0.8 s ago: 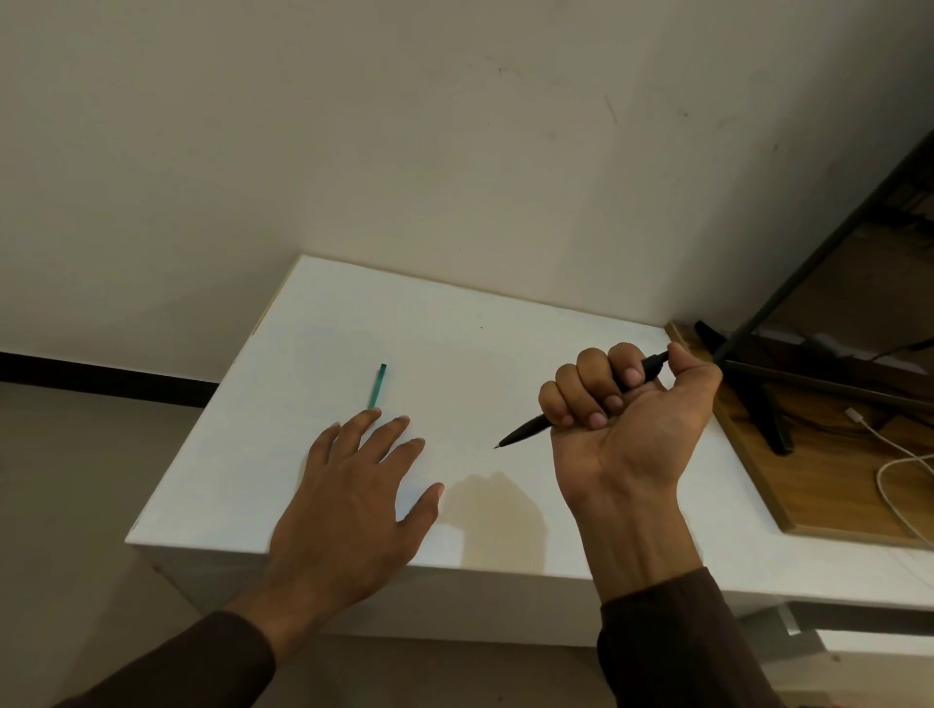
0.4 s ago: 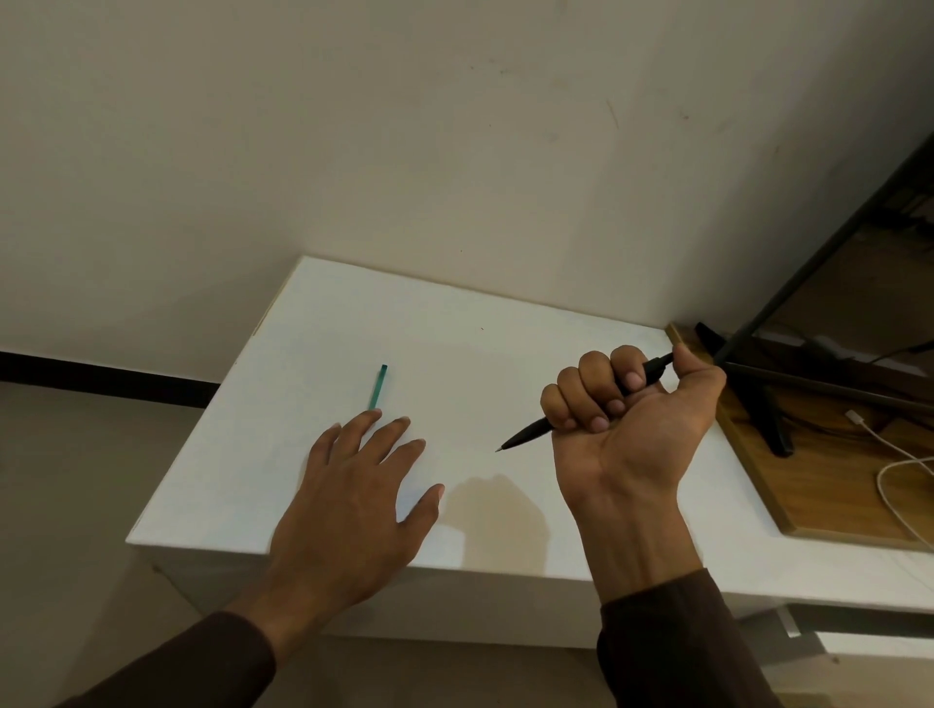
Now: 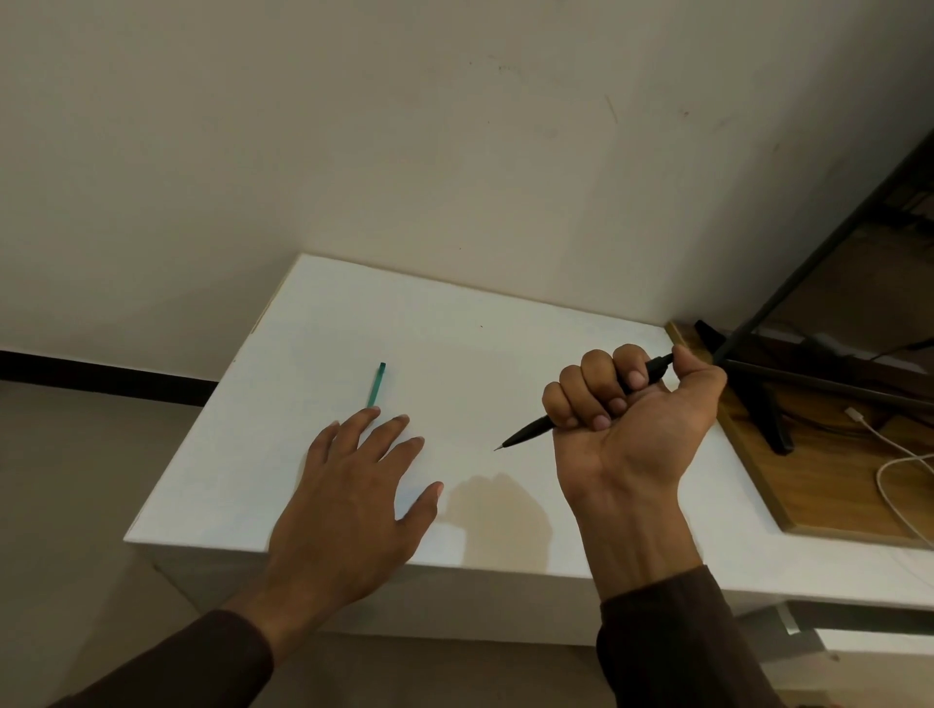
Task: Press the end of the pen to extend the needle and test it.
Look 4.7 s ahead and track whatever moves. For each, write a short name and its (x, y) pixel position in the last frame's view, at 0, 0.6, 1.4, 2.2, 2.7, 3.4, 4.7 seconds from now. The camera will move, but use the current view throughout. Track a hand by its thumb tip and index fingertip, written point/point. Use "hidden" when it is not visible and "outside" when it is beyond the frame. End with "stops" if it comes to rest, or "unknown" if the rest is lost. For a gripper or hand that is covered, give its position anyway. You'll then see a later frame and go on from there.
black mechanical pen: (588, 401) (588, 403) (588, 403) (591, 403) (585, 403) (551, 399) (460, 419)
thin teal tube: (375, 391) (375, 391) (375, 391) (375, 391) (375, 391) (375, 391) (401, 402)
left hand: (437, 483)/(419, 447) (434, 487)/(416, 450) (436, 483)/(418, 445) (488, 505)/(484, 464) (496, 517)/(496, 455) (435, 465)/(436, 459) (389, 408)/(402, 378)
right hand: (666, 348)/(630, 392) (668, 348)/(631, 393) (668, 350)/(630, 393) (666, 350)/(632, 392) (661, 350)/(629, 394) (588, 360)/(563, 349) (462, 375)/(471, 399)

